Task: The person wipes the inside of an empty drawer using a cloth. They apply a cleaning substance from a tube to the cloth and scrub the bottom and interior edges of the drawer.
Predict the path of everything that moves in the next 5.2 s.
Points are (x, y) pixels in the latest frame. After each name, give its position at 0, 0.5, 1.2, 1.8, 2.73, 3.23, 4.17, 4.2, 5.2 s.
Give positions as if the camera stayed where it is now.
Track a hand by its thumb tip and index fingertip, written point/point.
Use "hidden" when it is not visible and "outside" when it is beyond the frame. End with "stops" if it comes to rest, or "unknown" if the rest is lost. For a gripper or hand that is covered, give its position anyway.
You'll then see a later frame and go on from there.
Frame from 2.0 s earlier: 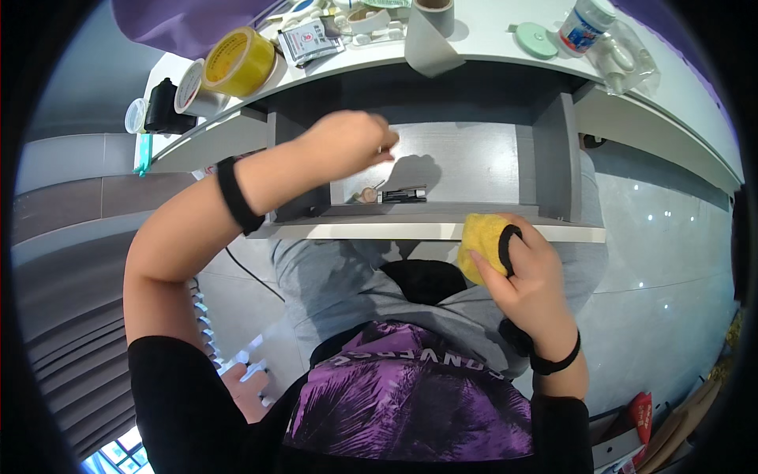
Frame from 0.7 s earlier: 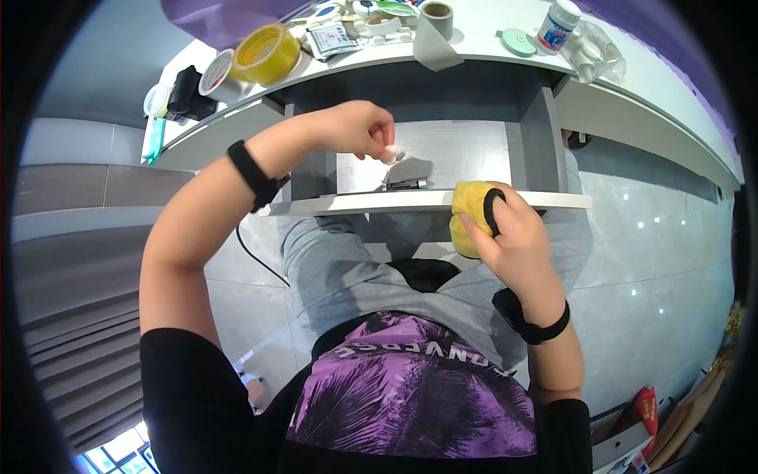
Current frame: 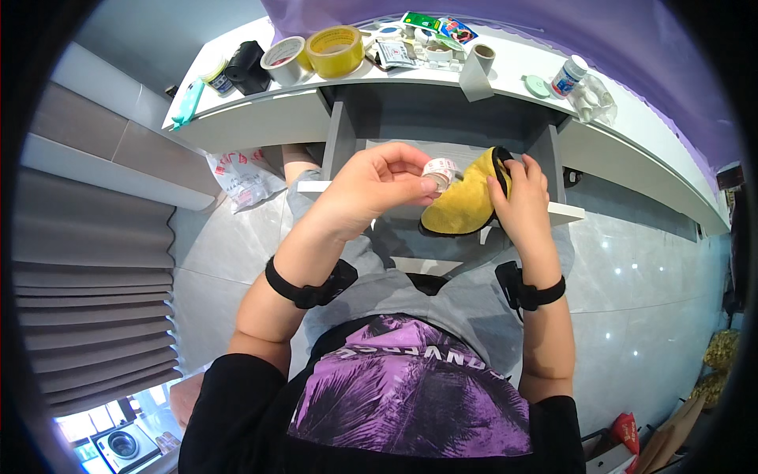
rolled white measuring tape: (438, 175) (448, 212) (467, 219) (461, 228) (449, 247) (448, 261) (455, 261) (454, 260) (460, 256)
left hand: (433, 184)/(435, 169) (442, 221)/(445, 203) (441, 233)/(445, 211) (447, 243)/(453, 223) (435, 252)/(445, 237) (441, 268)/(447, 250) (449, 272)/(453, 252) (449, 276)/(453, 253) (452, 269)/(451, 245)
right hand: (498, 179)/(512, 162) (468, 217)/(464, 178) (508, 201)/(514, 177) (479, 229)/(464, 202) (457, 254)/(450, 234) (460, 262)/(443, 227) (460, 268)/(448, 248) (461, 268)/(448, 250) (466, 253)/(459, 253)

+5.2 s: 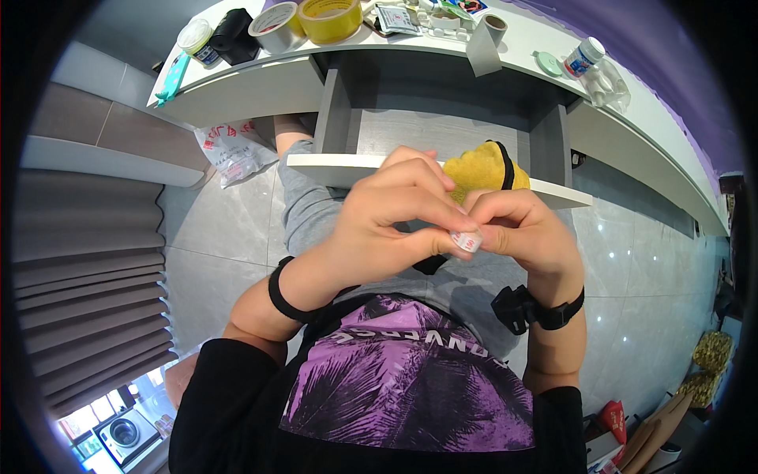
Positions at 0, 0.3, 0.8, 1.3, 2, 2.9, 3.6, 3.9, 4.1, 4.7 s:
rolled white measuring tape: (467, 242) (475, 246) (467, 211) (478, 235) hidden hidden hidden hidden (378, 38) (369, 33)
left hand: (457, 255)/(458, 230) (468, 260)/(474, 236) (446, 216)/(469, 198) (468, 250)/(479, 230) (449, 223)/(463, 201) (361, 53)/(359, 41) (365, 38)/(361, 38) (364, 37)/(364, 35) (373, 37)/(364, 33) (402, 139)/(404, 131)
right hand: (473, 239)/(465, 238) (477, 236)/(460, 225) (469, 214)/(471, 199) (483, 263)/(449, 214) (457, 225)/(444, 193) (515, 199)/(526, 186) (505, 198)/(522, 190) (506, 198)/(524, 192) (505, 199)/(524, 193) (506, 226)/(518, 211)

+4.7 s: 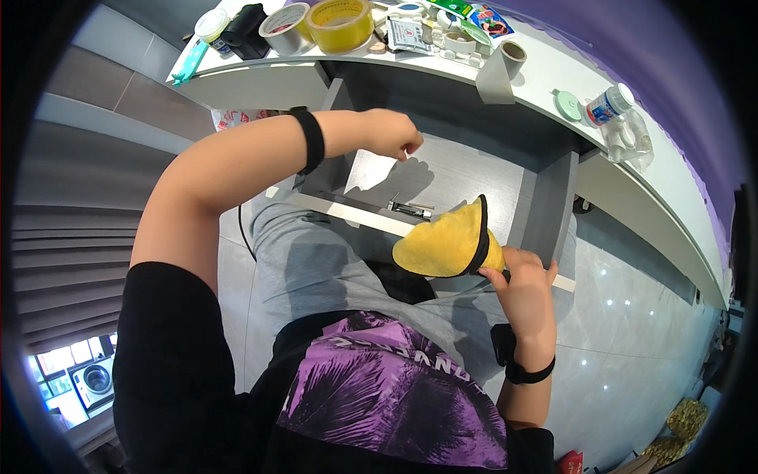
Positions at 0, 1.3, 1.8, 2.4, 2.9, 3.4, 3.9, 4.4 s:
yellow cloth with black trim: (450, 243) (454, 232) (450, 250) (424, 269) (422, 257) (415, 275) (427, 274) (444, 263)
left hand: (400, 159)/(403, 151) (412, 226)/(414, 217) (420, 224)/(422, 214) (431, 245)/(437, 233) (425, 256)/(434, 243) (431, 260)/(428, 251) (439, 262)/(433, 253) (442, 260)/(432, 249)
right hand: (483, 272)/(501, 258) (464, 256)/(482, 262) (471, 246)/(486, 253) (471, 272)/(458, 244) (456, 257)/(463, 251) (450, 268)/(461, 275) (456, 264)/(457, 239) (484, 244)/(472, 233)

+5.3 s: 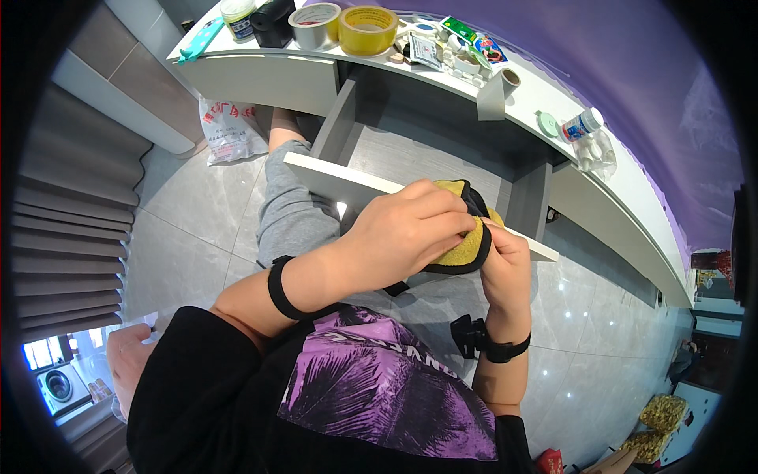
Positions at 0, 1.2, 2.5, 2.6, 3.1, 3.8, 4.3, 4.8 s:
left hand: (454, 240)/(466, 226) (435, 253)/(443, 235) (442, 251)/(432, 243) (448, 245)/(430, 240) (451, 233)/(442, 219) (444, 255)/(425, 250) (449, 245)/(437, 240) (453, 240)/(442, 246)
right hand: (472, 231)/(458, 232) (455, 254)/(447, 242) (454, 253)/(450, 242) (451, 253)/(449, 242) (467, 237)/(464, 227) (466, 245)/(459, 240) (466, 241)/(463, 237) (470, 236)/(469, 232)

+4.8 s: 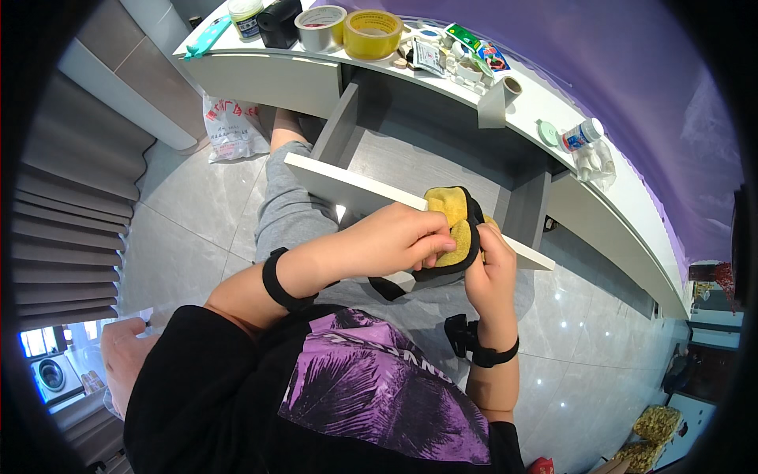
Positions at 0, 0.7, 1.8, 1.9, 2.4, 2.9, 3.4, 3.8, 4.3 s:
left hand: (449, 246)/(438, 251) (440, 242)/(437, 234) (420, 250)/(436, 244) (422, 251)/(435, 242) (433, 252)/(422, 243) (424, 254)/(440, 243) (426, 257)/(421, 246) (428, 256)/(435, 245) (437, 246)/(439, 232)
right hand: (466, 243)/(465, 238) (461, 243)/(463, 239) (446, 258)/(443, 247) (447, 256)/(445, 245) (443, 258)/(441, 249) (453, 255)/(450, 248) (447, 258)/(447, 250) (452, 252)/(450, 246) (460, 249)/(464, 245)

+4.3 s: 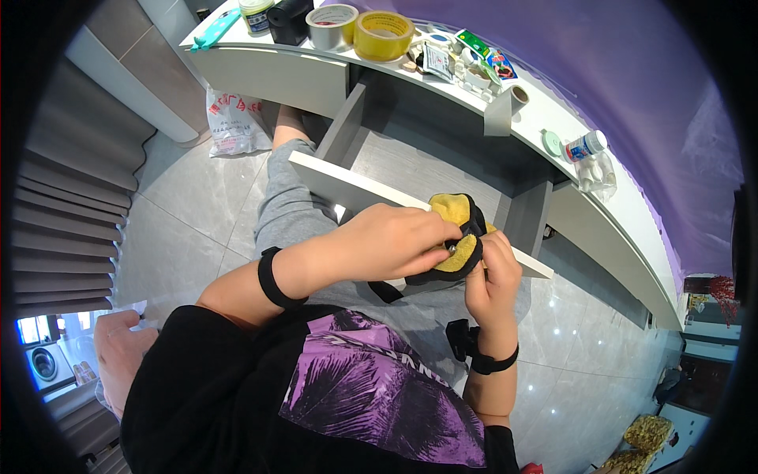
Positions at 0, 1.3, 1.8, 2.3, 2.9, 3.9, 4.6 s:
yellow cloth with black trim: (459, 236) (460, 240) (462, 237) (462, 237) (470, 246) (524, 261) (519, 262)
left hand: (441, 252)/(444, 238) (466, 79)/(465, 73) (459, 88)/(466, 89) (472, 96)/(470, 87) (464, 134)/(463, 128) (403, 214)/(409, 209) (402, 208)/(408, 204)
right hand: (463, 256)/(468, 252) (471, 275)/(474, 269) (471, 274)/(475, 269) (465, 275)/(471, 272) (506, 288)/(510, 287) (578, 283)/(577, 292) (544, 302)/(554, 294)

